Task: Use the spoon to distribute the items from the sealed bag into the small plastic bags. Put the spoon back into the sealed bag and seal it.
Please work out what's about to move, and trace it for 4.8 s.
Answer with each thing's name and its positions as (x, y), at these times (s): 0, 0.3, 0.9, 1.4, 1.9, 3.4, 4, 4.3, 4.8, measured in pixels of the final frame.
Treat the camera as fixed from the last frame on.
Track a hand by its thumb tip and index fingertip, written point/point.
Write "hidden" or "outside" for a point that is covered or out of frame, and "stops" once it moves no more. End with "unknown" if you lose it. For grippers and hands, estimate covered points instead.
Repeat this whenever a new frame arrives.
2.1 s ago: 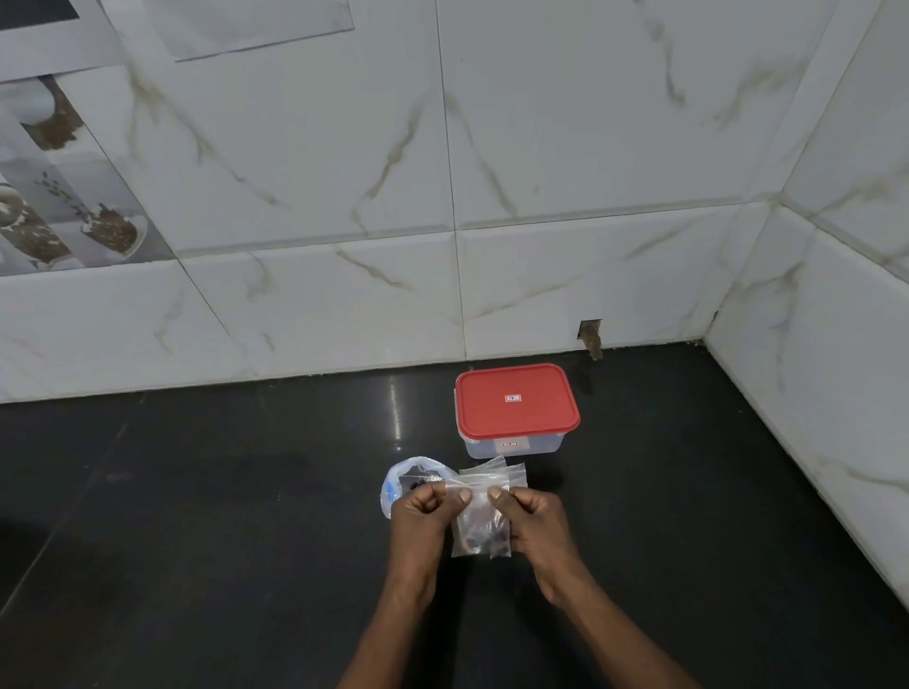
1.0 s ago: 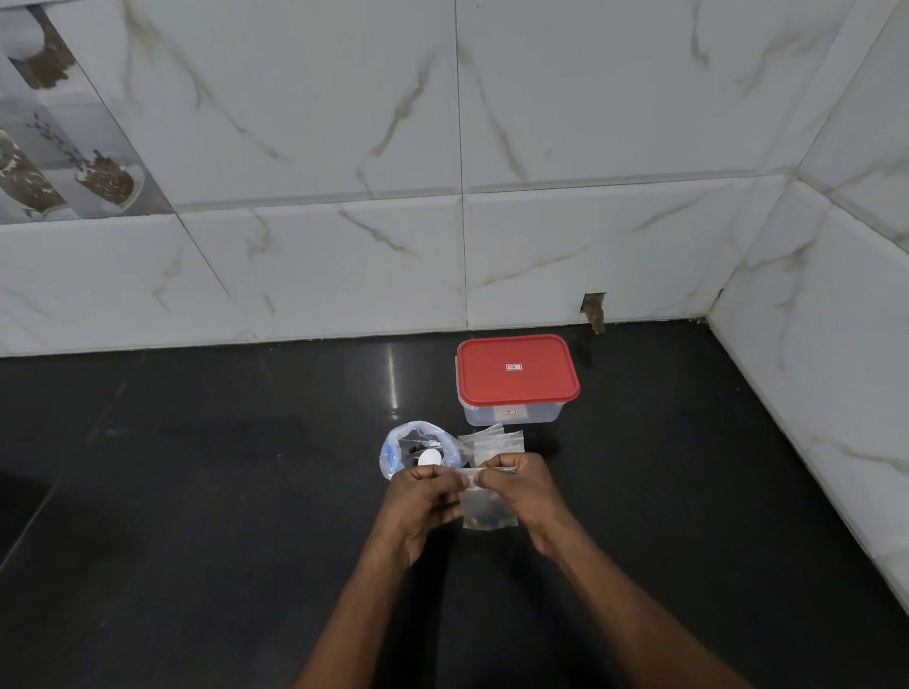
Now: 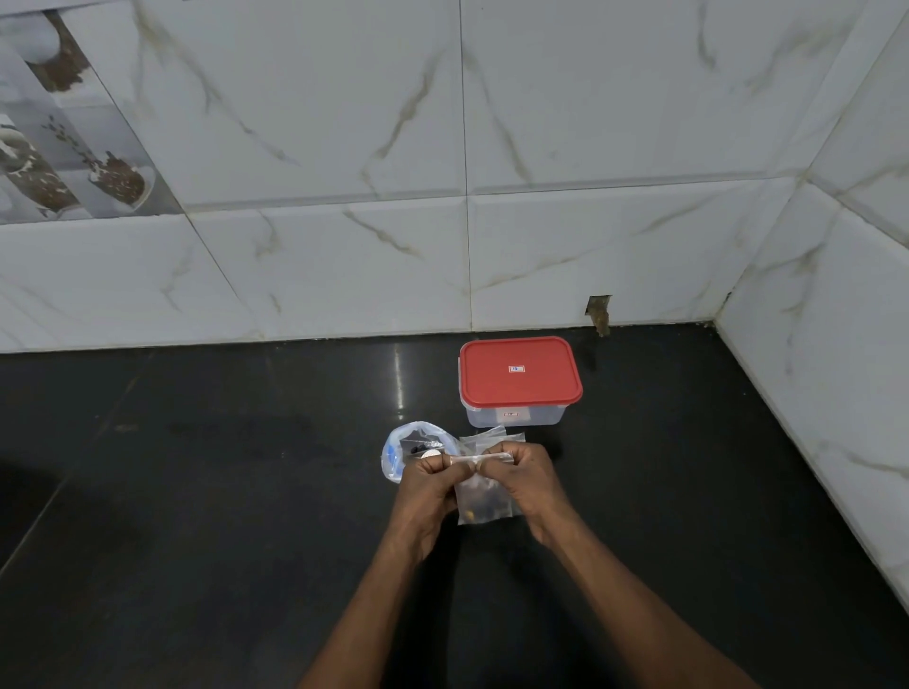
small clear plastic bag with items: (483, 493) (476, 481) (460, 483) (451, 487) (452, 485) (503, 459) (470, 453) stops
white plastic measuring spoon: (432, 455) (432, 455) (432, 455) (432, 455) (432, 455) (432, 455) (432, 455) (432, 466) (488, 451)
left hand: (472, 470)/(480, 471) (466, 463)/(468, 469) (458, 469)/(464, 473) (464, 469)/(461, 473) (469, 471)/(466, 477) (498, 523)/(510, 514) (423, 511)/(435, 511) (378, 463)/(391, 474) (413, 471)/(398, 465)
right hand: (478, 466)/(476, 467) (478, 462)/(480, 466) (480, 468)/(477, 470) (469, 469)/(471, 475) (478, 469)/(478, 476) (519, 490)/(521, 471) (460, 471)/(473, 496) (452, 480)/(463, 504) (517, 474)/(512, 487)

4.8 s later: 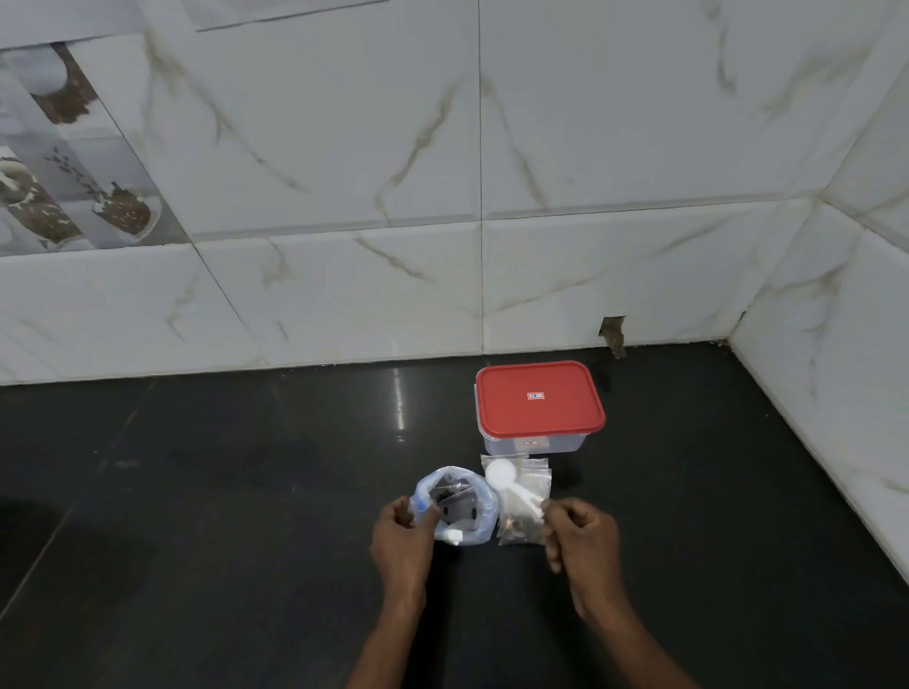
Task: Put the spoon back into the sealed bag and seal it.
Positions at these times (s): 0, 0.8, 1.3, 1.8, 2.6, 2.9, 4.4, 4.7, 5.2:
large clear bag with blue zipper: (456, 506) (451, 509) (431, 500) (430, 505) (420, 479) (431, 484) (432, 480) (434, 470) (428, 463)
white plastic measuring spoon: (517, 489) (571, 493) stops
left hand: (434, 507)/(417, 501) (425, 509)/(423, 507) (404, 495)/(417, 497) (422, 509)/(411, 498) (393, 488)/(396, 476) (406, 497)/(409, 493) (405, 488)/(398, 483) (395, 482)/(402, 462) (404, 463)/(412, 447)
right hand: (544, 510)/(541, 525) (509, 501)/(500, 520) (469, 483)/(467, 489) (447, 503)/(457, 505) (459, 466)/(459, 467) (465, 472)/(470, 469) (462, 470)/(474, 467) (485, 474)/(482, 469) (472, 458)/(473, 449)

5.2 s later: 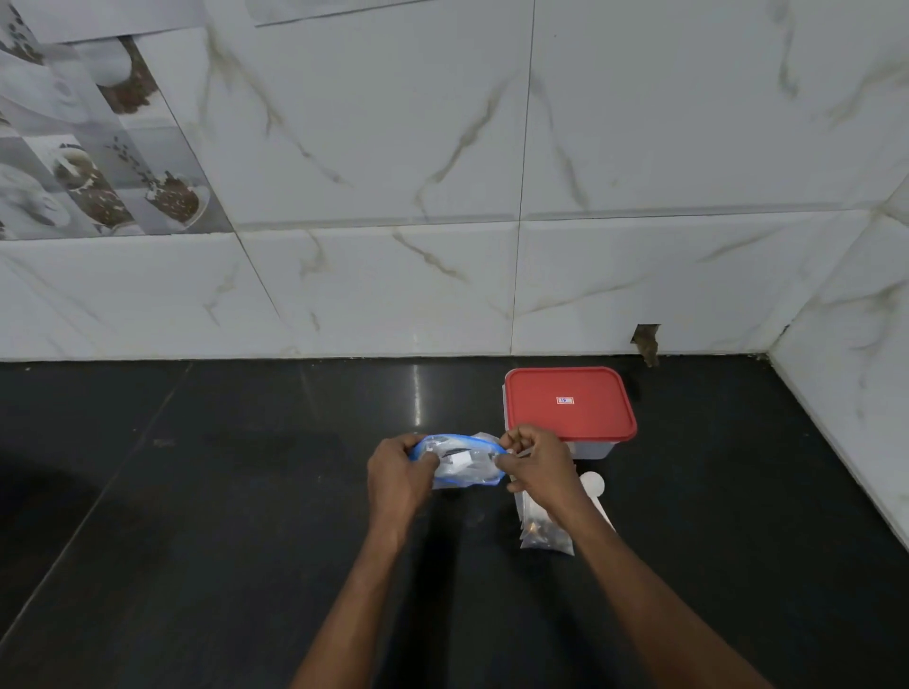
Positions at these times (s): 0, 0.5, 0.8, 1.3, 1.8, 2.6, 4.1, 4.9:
large clear bag with blue zipper: (462, 462) (454, 465) (467, 443) (472, 441) (462, 439) (463, 446) (466, 439) (461, 452)
left hand: (432, 460)/(440, 445) (423, 453)/(415, 432) (478, 468)/(482, 445) (469, 446)/(468, 450) (465, 432)/(484, 419) (425, 451)/(427, 447) (433, 452)/(421, 408) (435, 463)/(432, 444)
right hand: (499, 459)/(501, 450) (499, 470)/(492, 448) (497, 462)/(495, 430) (511, 447)/(500, 434) (507, 457)/(494, 448) (506, 439)/(497, 423) (517, 416)/(516, 419) (451, 393)/(447, 388)

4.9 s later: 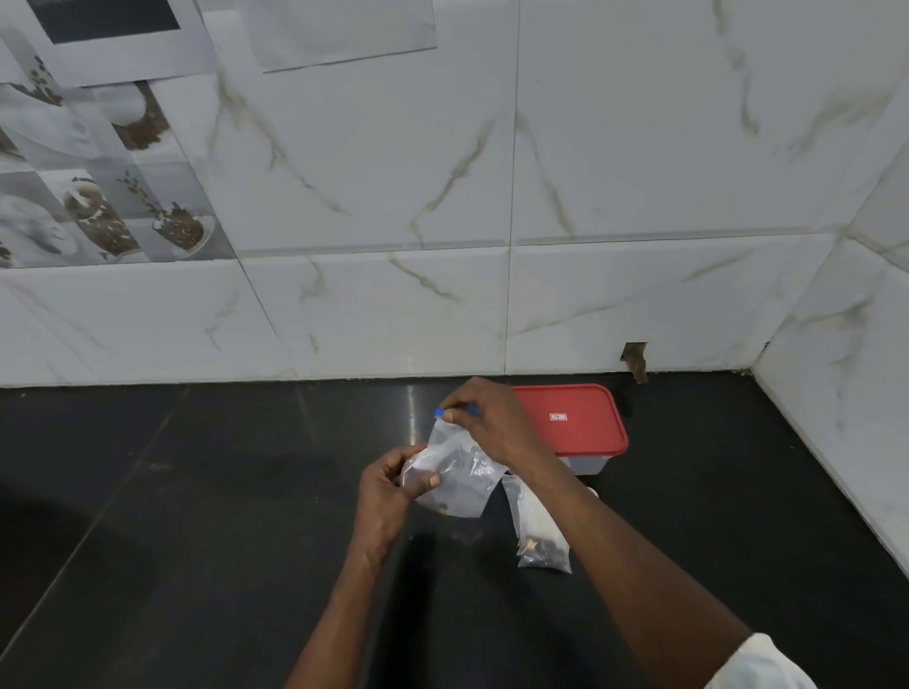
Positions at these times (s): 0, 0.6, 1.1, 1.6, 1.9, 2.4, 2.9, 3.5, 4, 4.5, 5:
large clear bag with blue zipper: (457, 467) (456, 443) (482, 470) (480, 474) (477, 480) (482, 461) (456, 458) (459, 470) (441, 479) (437, 483) (441, 488)
left hand: (432, 480)/(429, 460) (397, 490)/(393, 470) (398, 468)/(405, 477) (437, 505)/(441, 488) (436, 497)/(442, 485) (431, 505)/(438, 496) (413, 516)/(419, 504) (398, 508)/(406, 514) (400, 529)/(401, 526) (400, 535)/(398, 512) (410, 553)/(420, 535)
right hand: (447, 410)/(443, 405) (493, 378)/(481, 375) (515, 441)/(504, 398) (519, 424)/(502, 397) (447, 415)/(446, 396) (463, 383)/(459, 368) (509, 420)/(504, 399) (521, 429)/(529, 410) (501, 529)/(492, 499) (494, 516)/(491, 518) (503, 530)/(491, 511)

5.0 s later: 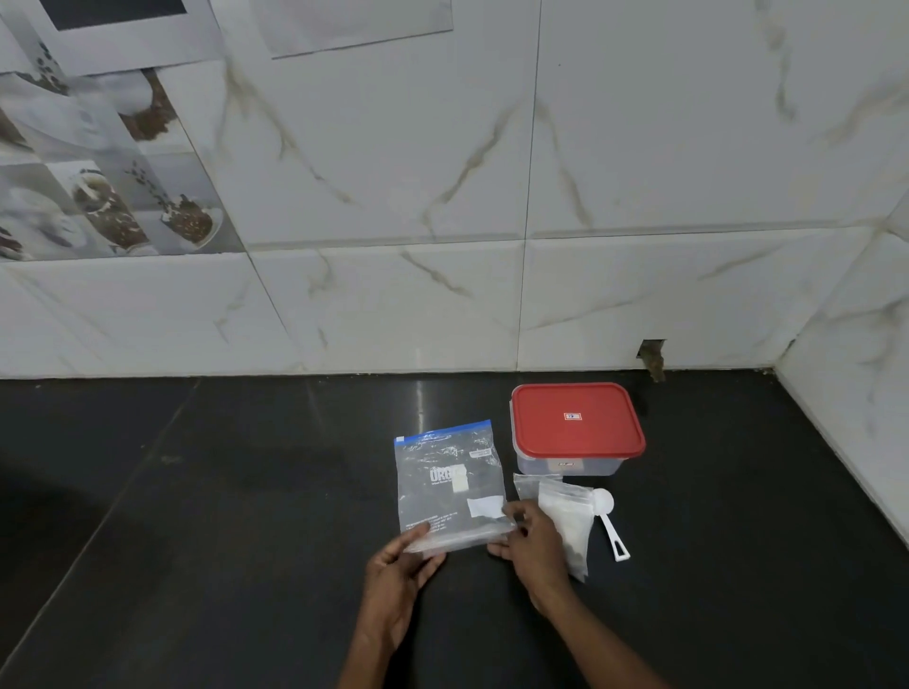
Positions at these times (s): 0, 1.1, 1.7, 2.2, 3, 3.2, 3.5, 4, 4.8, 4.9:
large clear bag with blue zipper: (452, 487) (448, 492) (444, 467) (458, 475) (461, 496) (464, 480) (466, 472) (467, 501) (479, 486) (475, 483)
left hand: (420, 553)/(430, 535) (407, 483)/(418, 489) (405, 465)/(412, 458) (415, 459)/(423, 452) (434, 497)/(430, 483) (418, 478)/(415, 465) (407, 453)/(410, 444) (430, 462)/(433, 458) (417, 458)/(420, 463) (415, 453)/(417, 462)
right hand: (515, 532)/(504, 512) (507, 528)/(493, 486) (498, 470)/(502, 455) (515, 447)/(518, 436) (519, 462)/(519, 451) (524, 453)/(522, 444) (521, 441)/(523, 420) (426, 449)/(432, 445) (533, 434)/(539, 432) (531, 441)/(531, 428)

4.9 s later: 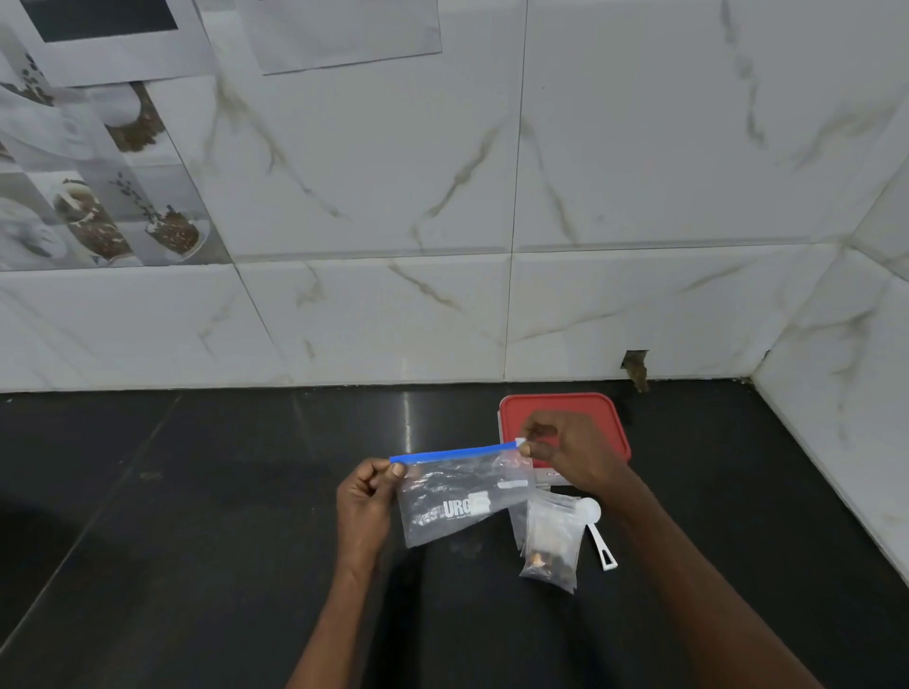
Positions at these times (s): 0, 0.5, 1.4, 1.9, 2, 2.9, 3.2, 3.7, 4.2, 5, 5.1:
small clear plastic bag with items: (552, 541) (552, 541) (552, 541) (552, 541) (552, 541) (552, 541) (552, 541) (545, 521) (549, 531) stops
large clear bag with blue zipper: (464, 494) (460, 491) (442, 518) (444, 526) (440, 519) (450, 460) (448, 448) stops
left hand: (403, 466)/(406, 474) (428, 487)/(422, 479) (384, 477)/(377, 458) (404, 506)/(406, 456) (401, 502)/(405, 450) (416, 447)/(385, 421) (464, 510)/(458, 474) (471, 471)/(461, 446) (487, 517)/(486, 511) (490, 461)/(497, 455) (498, 439)/(513, 450)
right hand: (519, 452)/(519, 439) (510, 462)/(509, 456) (493, 505)/(491, 460) (486, 510)/(500, 449) (480, 516)/(500, 462) (490, 501)/(486, 489) (484, 490)/(488, 472) (556, 531)/(551, 514) (574, 544)/(573, 531) (628, 452)/(633, 448) (621, 437)/(620, 444)

